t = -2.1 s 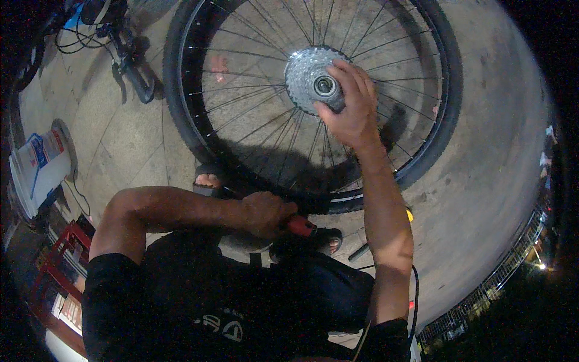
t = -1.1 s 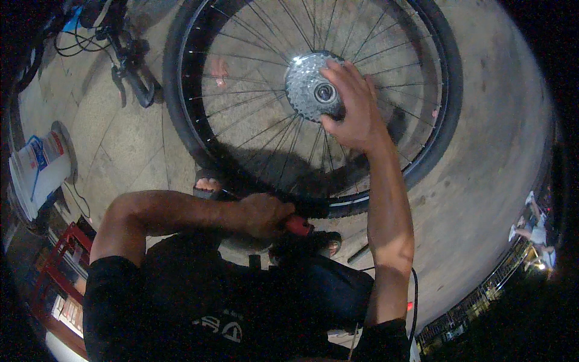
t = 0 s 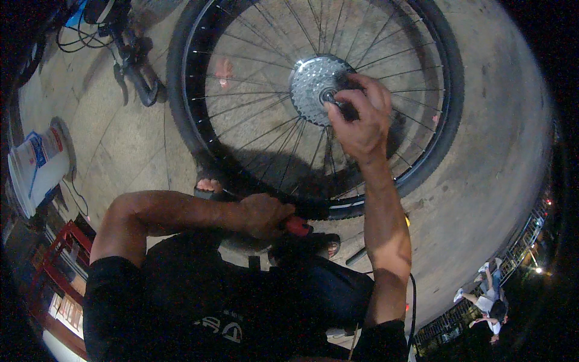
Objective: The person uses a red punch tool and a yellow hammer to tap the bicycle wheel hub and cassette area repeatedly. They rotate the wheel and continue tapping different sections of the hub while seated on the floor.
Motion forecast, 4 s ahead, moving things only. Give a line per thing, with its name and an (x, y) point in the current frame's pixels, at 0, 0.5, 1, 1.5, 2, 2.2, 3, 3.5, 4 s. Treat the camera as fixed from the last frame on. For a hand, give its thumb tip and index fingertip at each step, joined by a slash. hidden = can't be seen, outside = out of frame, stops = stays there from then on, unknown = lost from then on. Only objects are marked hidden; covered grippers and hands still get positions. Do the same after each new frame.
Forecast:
bicycle rear wheel with silver cassette: (321, 88) (324, 88) (321, 87) (323, 87) (316, 83) (309, 84) (295, 90) (308, 85) (302, 91)
red-handled punch tool: (289, 223) (261, 188) (152, 156) stops
left hand: (281, 233)/(285, 215) (251, 203)/(256, 185) (160, 154)/(147, 142) (205, 130)/(189, 126) (193, 129)/(179, 120) (186, 130)/(175, 121) (162, 141)/(148, 124) (162, 146)/(149, 129) (171, 146)/(164, 137)
right hand: (330, 108)/(340, 99) (359, 119)/(375, 99) (328, 106)/(336, 94) (331, 105)/(339, 102) (335, 104)/(345, 101) (334, 101)/(343, 95) (362, 99)/(372, 98) (366, 112)/(373, 99) (332, 102)/(338, 93)

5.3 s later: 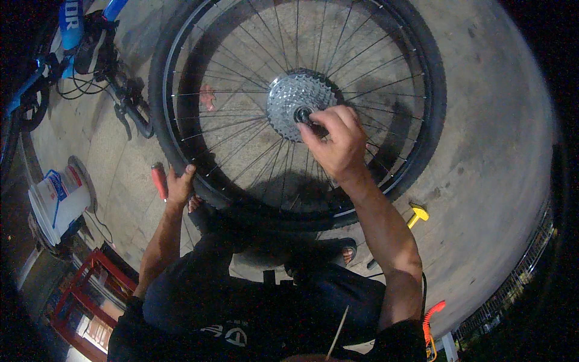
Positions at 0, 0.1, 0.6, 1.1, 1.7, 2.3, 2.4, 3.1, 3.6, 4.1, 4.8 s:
bicycle rear wheel with silver cassette: (302, 101) (301, 101) (301, 101) (300, 102) (304, 107) (303, 106) (303, 106) (321, 104) (313, 106) (313, 103) (317, 101)
left hand: (191, 165)/(185, 160) (191, 165)/(185, 161) (191, 165)/(186, 160) (191, 168)/(188, 164) (190, 169)/(184, 164) (195, 163)/(184, 160) (195, 164)/(184, 163) (219, 134)/(213, 128) (288, 126)/(286, 113) (285, 126)/(281, 117) (282, 129)/(287, 117)
right hand: (306, 125)/(314, 119) (304, 126)/(313, 119) (300, 128)/(309, 120) (303, 133)/(312, 125) (403, 120)/(421, 112) (442, 150)/(434, 152) (443, 152)/(435, 154) (464, 162)/(455, 161) (464, 160)/(454, 157) (469, 163)/(459, 159) (470, 161)/(461, 157)

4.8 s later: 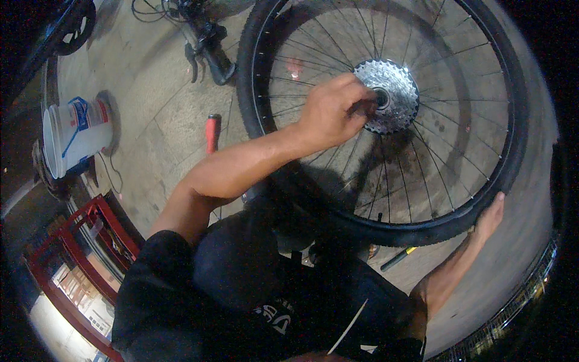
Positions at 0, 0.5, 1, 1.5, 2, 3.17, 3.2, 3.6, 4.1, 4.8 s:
left hand: (360, 109)/(371, 97) (369, 110)/(370, 100) (368, 110)/(370, 100) (372, 112)/(372, 100) (373, 111)/(372, 100) (370, 106)/(370, 95) (371, 106)/(371, 95) (372, 108)/(374, 92) (369, 106)/(373, 95) (375, 108)/(375, 95)

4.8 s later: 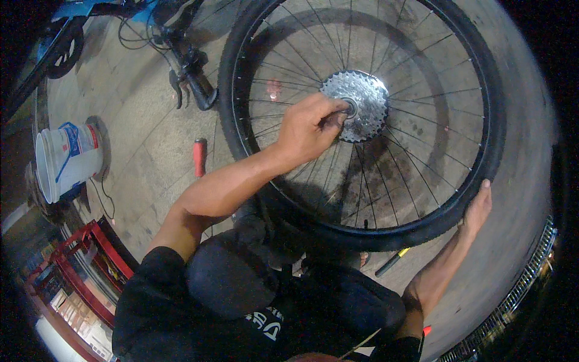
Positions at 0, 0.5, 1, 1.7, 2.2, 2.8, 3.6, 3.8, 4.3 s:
bicycle rear wheel with silver cassette: (358, 107) (359, 106) (356, 106) (358, 107) (366, 112) (385, 119) (388, 123) (377, 117) (351, 110)
left hand: (343, 119)/(341, 107) (341, 118)/(340, 105) (337, 119)/(337, 104) (340, 119)/(339, 105) (334, 114)/(331, 100) (317, 107)/(310, 95) (297, 94)/(293, 84) (303, 95)/(298, 90) (328, 113)/(328, 103)
right hand: (485, 181)/(477, 177) (485, 180)/(475, 179) (485, 181)/(475, 178) (485, 179)/(476, 180) (487, 177)/(478, 177) (476, 175)/(472, 173) (456, 165)/(458, 161) (451, 161)/(452, 157) (444, 168)/(441, 170)

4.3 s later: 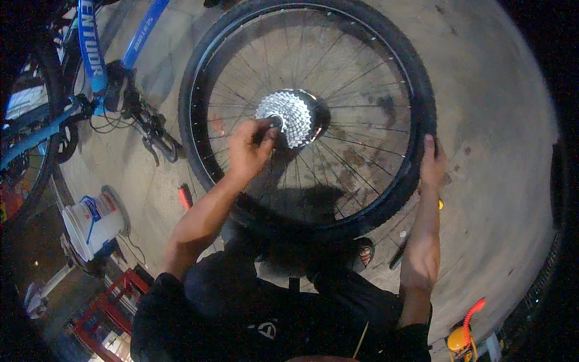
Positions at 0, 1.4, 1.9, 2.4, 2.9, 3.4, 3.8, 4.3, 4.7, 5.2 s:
bicycle rear wheel with silver cassette: (299, 118) (312, 112) (295, 114) (281, 116) (281, 116) (296, 113) (288, 116) (300, 116) (287, 116) (289, 116)
left hand: (273, 131)/(269, 123) (215, 145)/(205, 134) (180, 162)/(194, 159) (177, 158)/(194, 154) (177, 157)/(194, 154) (178, 157)/(195, 152) (181, 157)/(197, 152) stops
right hand: (428, 135)/(430, 137) (437, 130)/(442, 131) (301, 132)/(307, 118) (295, 124)/(301, 112) (300, 125)/(300, 113) (314, 118)/(314, 104) (405, 111)/(423, 102) (314, 119)/(312, 109) (295, 130)/(292, 119) (300, 123)/(299, 113)

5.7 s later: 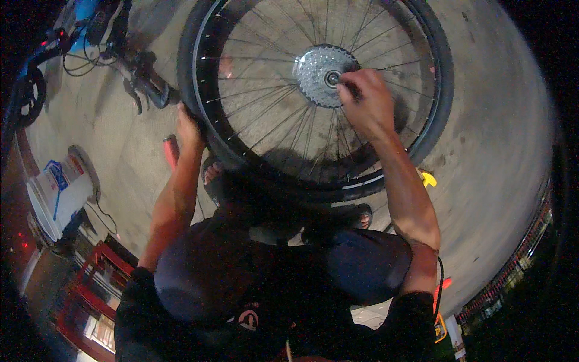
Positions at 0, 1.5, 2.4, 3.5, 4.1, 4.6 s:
right hand: (343, 87)/(345, 77) (353, 82)/(353, 72) (340, 88)/(344, 75) (350, 83)/(352, 72) (356, 87)/(359, 75) (343, 97)/(352, 71)

